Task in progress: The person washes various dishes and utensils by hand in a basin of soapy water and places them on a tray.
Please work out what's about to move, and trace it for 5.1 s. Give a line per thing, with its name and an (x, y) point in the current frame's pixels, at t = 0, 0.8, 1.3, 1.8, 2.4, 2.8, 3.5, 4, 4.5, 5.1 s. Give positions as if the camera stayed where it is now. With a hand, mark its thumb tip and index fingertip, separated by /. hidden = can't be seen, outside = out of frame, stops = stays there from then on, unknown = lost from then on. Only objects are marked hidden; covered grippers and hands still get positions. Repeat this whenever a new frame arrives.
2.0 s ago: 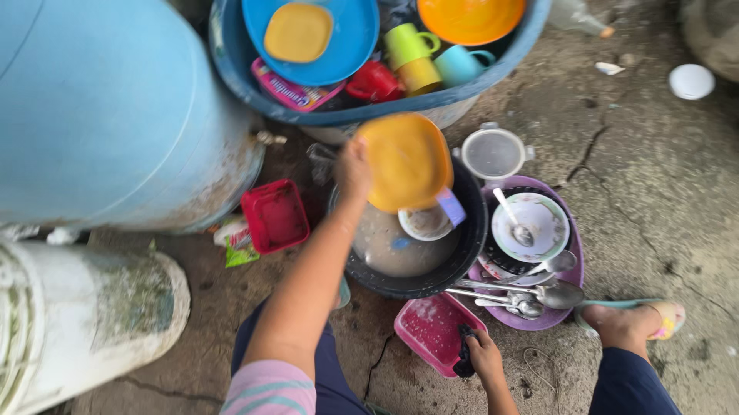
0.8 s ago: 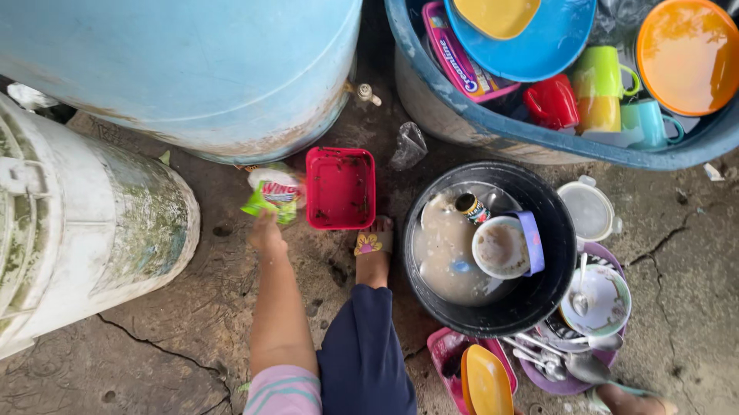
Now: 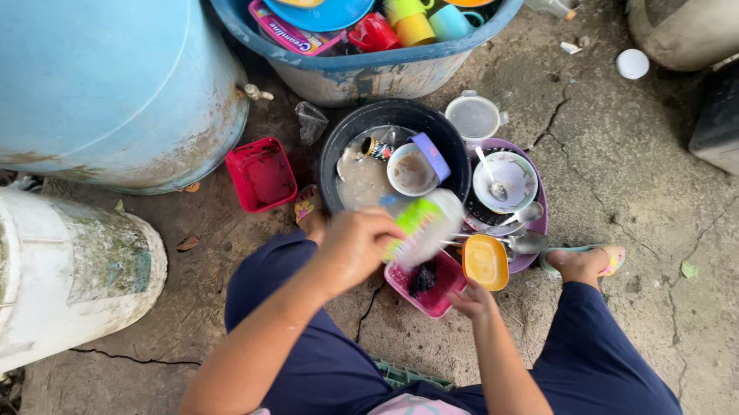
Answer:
green and white detergent packet: (424, 228) (470, 267) (467, 266) (473, 263) (451, 270) (326, 156) (185, 171) (189, 177) stops
turquoise plastic mug: (451, 23) (451, 23) (451, 23) (451, 23) (451, 23) (451, 23) (451, 23) (468, 24) (476, 5) (461, 263)
left hand: (388, 236)/(396, 231) (432, 243)/(438, 236) (431, 245)/(439, 234) (432, 244)/(439, 234) (437, 235)/(451, 232) (305, 161)/(312, 156) (168, 184)/(151, 178) (225, 267)/(202, 259) (318, 144)/(313, 127) (443, 249)/(444, 252)
right hand: (473, 264)/(455, 258) (472, 287)/(477, 277) (467, 287)/(475, 275) (472, 284)/(479, 273) (459, 268)/(441, 265) (433, 230)/(414, 239) (481, 34)/(481, 32) (486, 15)/outside (491, 31)/(491, 24) (484, 273)/(482, 266)

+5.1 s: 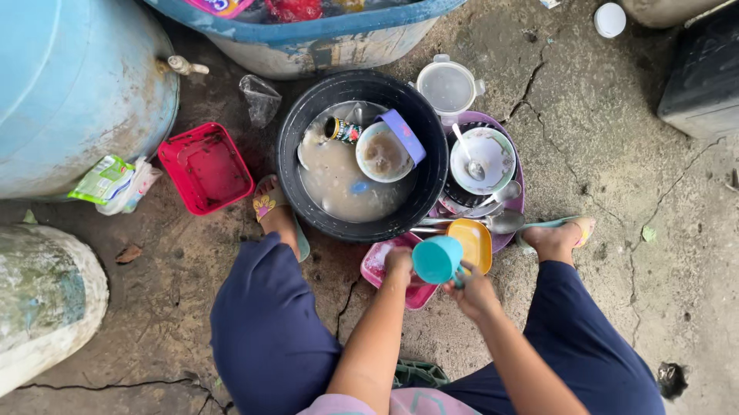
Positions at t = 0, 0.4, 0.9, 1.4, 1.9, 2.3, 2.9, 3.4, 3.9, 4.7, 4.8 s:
yellow square plastic bowl: (470, 243) (470, 243) (470, 243) (470, 243) (470, 243) (470, 243) (470, 243) (464, 245) (423, 230) (430, 269) (414, 264)
turquoise plastic mug: (438, 259) (456, 279) (468, 249) outside hidden hidden hidden hidden hidden outside outside
dark scrubbing cloth: (398, 270) (396, 269) (400, 269) (400, 244) (400, 244) (393, 259) (389, 271) (385, 281) (441, 279) (403, 265) (394, 281)
pink plastic soap tub: (397, 272) (397, 272) (397, 272) (397, 272) (397, 272) (401, 261) (419, 250) (456, 288) stops
left hand: (419, 242)/(419, 245) (425, 263)/(425, 263) (430, 246)/(434, 256) (394, 182)/(393, 182) (375, 214)/(370, 228) (361, 253)/(361, 252) (386, 253)/(379, 247) (440, 243)/(436, 243) (396, 236)/(401, 214) (388, 250)/(393, 235) (380, 247)/(385, 230)
right hand: (461, 271)/(458, 261) (468, 298)/(478, 287) (482, 264)/(472, 260) (438, 15)/(428, 16) outside (388, 262)/(400, 255) (380, 260)/(381, 240) (386, 279)/(390, 265) (440, 274)/(431, 271) (406, 270)/(410, 253) (397, 292)/(396, 275)

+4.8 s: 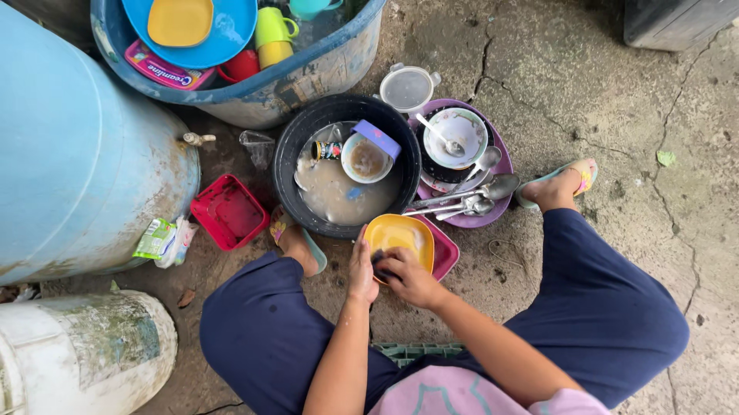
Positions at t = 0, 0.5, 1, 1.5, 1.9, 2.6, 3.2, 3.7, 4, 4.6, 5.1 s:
yellow square plastic bowl: (398, 244) (402, 249) (410, 254) (430, 257) (407, 232) (428, 253) (403, 179) (290, 34) (286, 41) (243, 34) hidden
dark scrubbing cloth: (381, 264) (387, 272) (390, 287) (481, 248) (398, 245) (399, 252) (420, 231) (445, 230) (444, 226) (426, 269) (417, 257)
cream round bowl: (366, 158) (366, 158) (366, 158) (366, 158) (366, 158) (366, 158) (366, 158) (366, 158) (366, 158) (349, 168) (350, 178)
left hand: (363, 239)/(367, 224) (369, 240)/(372, 226) (377, 240)/(384, 232) (406, 260)/(407, 241) (388, 245)/(395, 233) (418, 275)/(423, 259) (418, 200)/(412, 185) (315, 32)/(299, 31) (298, 37)/(292, 48) (368, 188)/(360, 180) (341, 181)/(340, 182)
right hand: (389, 274)/(382, 258) (398, 289)/(380, 272) (399, 307)/(392, 288) (451, 235)/(453, 231) (406, 270)/(402, 253) (412, 255)/(413, 249) (423, 208)/(410, 206) (451, 214)/(441, 217) (450, 212)/(438, 217) (422, 265)/(416, 259) (396, 248)/(393, 228)

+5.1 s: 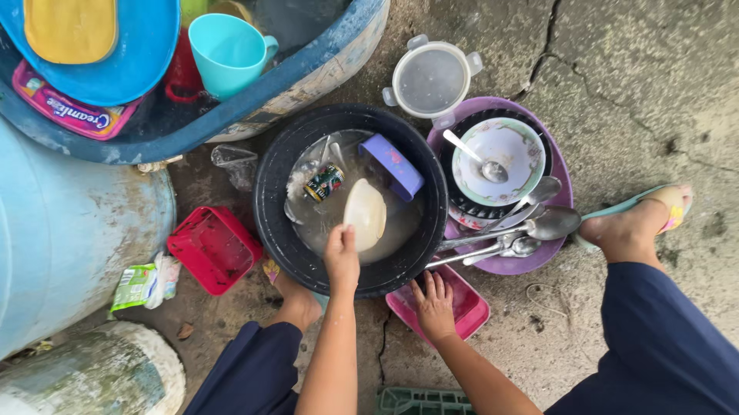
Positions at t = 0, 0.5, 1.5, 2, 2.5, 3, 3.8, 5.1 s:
dark scrubbing cloth: (444, 318) (434, 303) (453, 325) (452, 336) (486, 382) (419, 369) (374, 293) (356, 295)
cream round bowl: (365, 214) (334, 245) (434, 305) (417, 280) (436, 301) (427, 304) (380, 258) (366, 247)
left hand: (352, 228)/(352, 226) (326, 261)/(327, 250) (415, 314)/(421, 307) (373, 300)/(388, 281) (393, 288)/(406, 274) (405, 302)/(409, 286) (350, 294)/(334, 264) (333, 271)/(330, 241)
right hand: (419, 302)/(416, 277) (434, 303)/(426, 292) (461, 296)/(455, 280) (451, 334)/(464, 314) (465, 361)/(452, 325) (445, 395)/(426, 388) (398, 315)/(380, 309) (387, 330)/(360, 306)

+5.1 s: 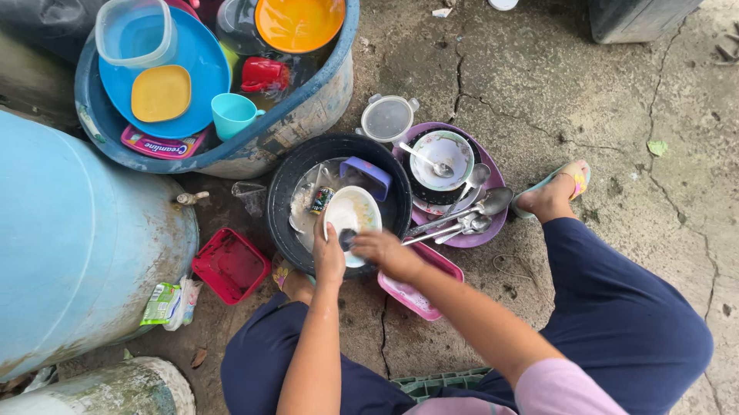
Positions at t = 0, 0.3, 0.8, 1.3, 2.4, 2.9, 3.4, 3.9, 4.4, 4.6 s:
dark scrubbing cloth: (348, 239) (352, 237) (434, 263) (441, 267) (405, 271) (382, 219) (367, 210) (385, 204) (401, 199) (393, 196)
cream round bowl: (352, 224) (371, 225) (248, 98) (272, 106) (267, 115) hidden hidden hidden hidden hidden
purple rectangular plastic container: (366, 176) (366, 176) (366, 176) (366, 176) (339, 235) (388, 210) (369, 198) (368, 209) (373, 214) (371, 216)
left hand: (329, 223)/(324, 209) (341, 227)/(347, 226) (242, 125)/(225, 79) (277, 101)/(266, 114) (317, 241)/(326, 236) (370, 235)/(378, 232) (355, 221)/(364, 229) (376, 221)/(375, 231) (344, 221)/(362, 212) (357, 219)/(365, 212)
right hand: (374, 264)/(351, 246) (364, 248)/(343, 222) (442, 276)/(427, 256) (446, 280)/(433, 260) (406, 288)/(406, 272) (384, 236)/(379, 214) (360, 217)/(364, 206) (386, 206)/(373, 214) (397, 175)/(384, 179) (382, 176)/(370, 168)

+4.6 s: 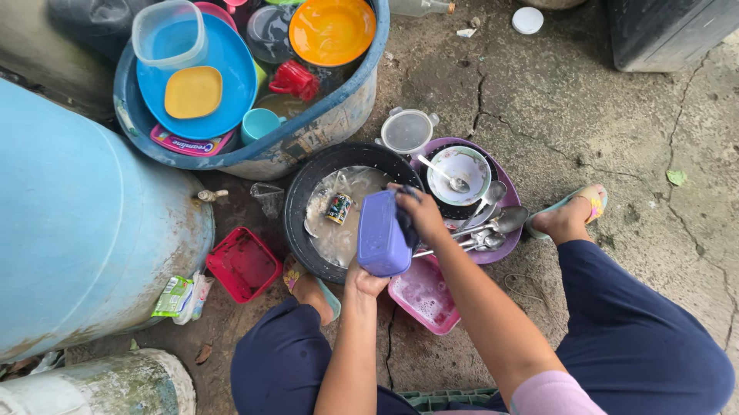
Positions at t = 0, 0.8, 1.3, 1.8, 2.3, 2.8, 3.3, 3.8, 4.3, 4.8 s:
dark scrubbing cloth: (408, 216) (389, 226) (408, 235) (437, 222) (440, 221) (443, 291) (410, 287) (425, 280) (395, 244) hidden
purple rectangular plastic container: (383, 233) (404, 262) (397, 241) (393, 229) (414, 259) (349, 260) (347, 271) (351, 268) (404, 257) (383, 246)
left hand: (370, 235)/(379, 230) (388, 240)/(395, 248) (386, 244)/(397, 246) (415, 252)/(409, 253) (387, 257)/(403, 250) (328, 265)/(345, 254) (320, 275)/(341, 262) (324, 269)/(346, 256) (378, 251)/(401, 246) (360, 238)/(380, 234)
right hand: (398, 196)/(387, 187) (379, 208)/(381, 201) (402, 221)/(409, 211) (437, 207)/(433, 196) (427, 223)/(430, 207) (434, 292)/(438, 279) (412, 305)/(400, 289) (433, 284)/(419, 273) (396, 247)/(394, 219) (385, 232)/(382, 225)

